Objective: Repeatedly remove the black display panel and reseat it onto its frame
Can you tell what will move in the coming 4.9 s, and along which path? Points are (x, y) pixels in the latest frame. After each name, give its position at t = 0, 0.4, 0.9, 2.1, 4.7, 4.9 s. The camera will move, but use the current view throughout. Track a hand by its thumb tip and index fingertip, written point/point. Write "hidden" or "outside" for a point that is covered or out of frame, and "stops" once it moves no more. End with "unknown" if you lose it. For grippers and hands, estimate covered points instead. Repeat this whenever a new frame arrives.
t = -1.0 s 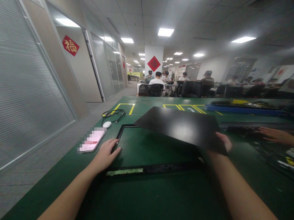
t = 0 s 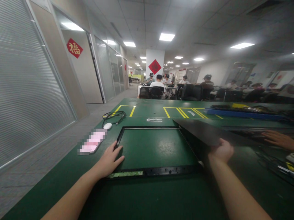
black display panel: (208, 133) (208, 133) (207, 132) (203, 133) (145, 139) (143, 139)
left hand: (123, 156)/(122, 147) (123, 156)/(122, 147) (123, 156)/(122, 147) (123, 156)/(122, 147) (103, 139)/(108, 132) (105, 139)/(109, 132)
right hand: (218, 140)/(223, 139) (217, 140)/(222, 140) (215, 141)/(220, 140) (210, 144)/(213, 142) (189, 145)/(186, 142) (189, 143)/(186, 140)

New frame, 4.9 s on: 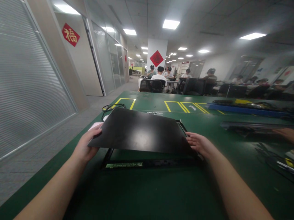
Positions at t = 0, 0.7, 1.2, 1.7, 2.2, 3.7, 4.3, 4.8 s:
black display panel: (142, 132) (149, 134) (150, 135) stops
left hand: (104, 130)/(108, 123) (113, 133)/(116, 128) (117, 135)/(120, 129) stops
right hand: (189, 137)/(185, 134) (193, 134)/(191, 134) (194, 135)/(192, 136) (193, 137)/(191, 138) stops

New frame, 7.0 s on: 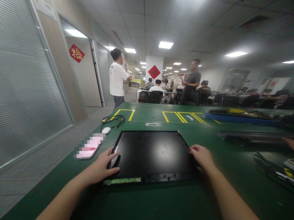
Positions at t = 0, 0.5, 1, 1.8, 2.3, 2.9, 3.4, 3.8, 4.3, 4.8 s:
black display frame with green circuit strip: (150, 178) (150, 178) (150, 178) (150, 178) (150, 174) (150, 173) (150, 172) (150, 173) (150, 177) (150, 177)
left hand: (118, 168)/(119, 153) (113, 175)/(121, 157) (114, 174)/(122, 157) (112, 157)/(112, 153) unknown

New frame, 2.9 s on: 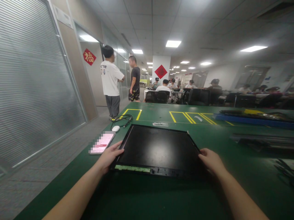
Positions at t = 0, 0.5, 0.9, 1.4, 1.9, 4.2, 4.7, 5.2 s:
black display panel: (158, 147) (159, 147) (159, 147) (159, 147) (159, 148) (182, 138) hidden hidden
left hand: (125, 150)/(123, 141) (124, 147)/(123, 141) (128, 147)/(124, 141) (127, 149)/(130, 142) (128, 150)/(129, 143) (128, 147)/(128, 143) (131, 162)/(133, 154) (131, 162)/(133, 154)
right hand: (200, 155)/(198, 153) (200, 155)/(198, 153) (200, 155)/(198, 153) (200, 155)/(198, 154) (200, 156)/(197, 153) (218, 146)/(220, 144) unknown

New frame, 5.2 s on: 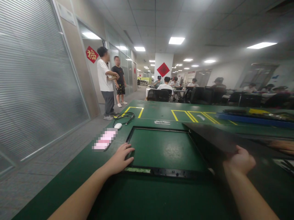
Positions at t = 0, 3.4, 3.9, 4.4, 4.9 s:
black display panel: hidden hidden (170, 140) (159, 140) (155, 139)
left hand: (133, 158)/(135, 151) (120, 137)/(129, 134) (120, 137)/(124, 130) (117, 138)/(120, 130) (116, 138)/(119, 129)

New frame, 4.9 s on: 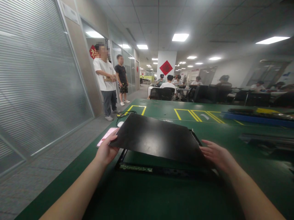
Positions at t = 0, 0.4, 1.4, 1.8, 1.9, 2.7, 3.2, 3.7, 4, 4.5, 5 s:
black display panel: (157, 137) (155, 136) (160, 139) (162, 141) stops
left hand: (119, 136)/(122, 128) (119, 136)/(122, 128) (125, 139)/(127, 130) (127, 141)/(130, 132) (127, 141)/(130, 132) (129, 142)/(132, 133) stops
right hand: (205, 147)/(201, 141) (204, 146)/(202, 142) (207, 145)/(205, 143) (208, 146)/(206, 144) (208, 146)/(206, 144) (207, 147)/(205, 145) (206, 149)/(204, 146) (206, 150)/(204, 147) (206, 150)/(204, 148) stops

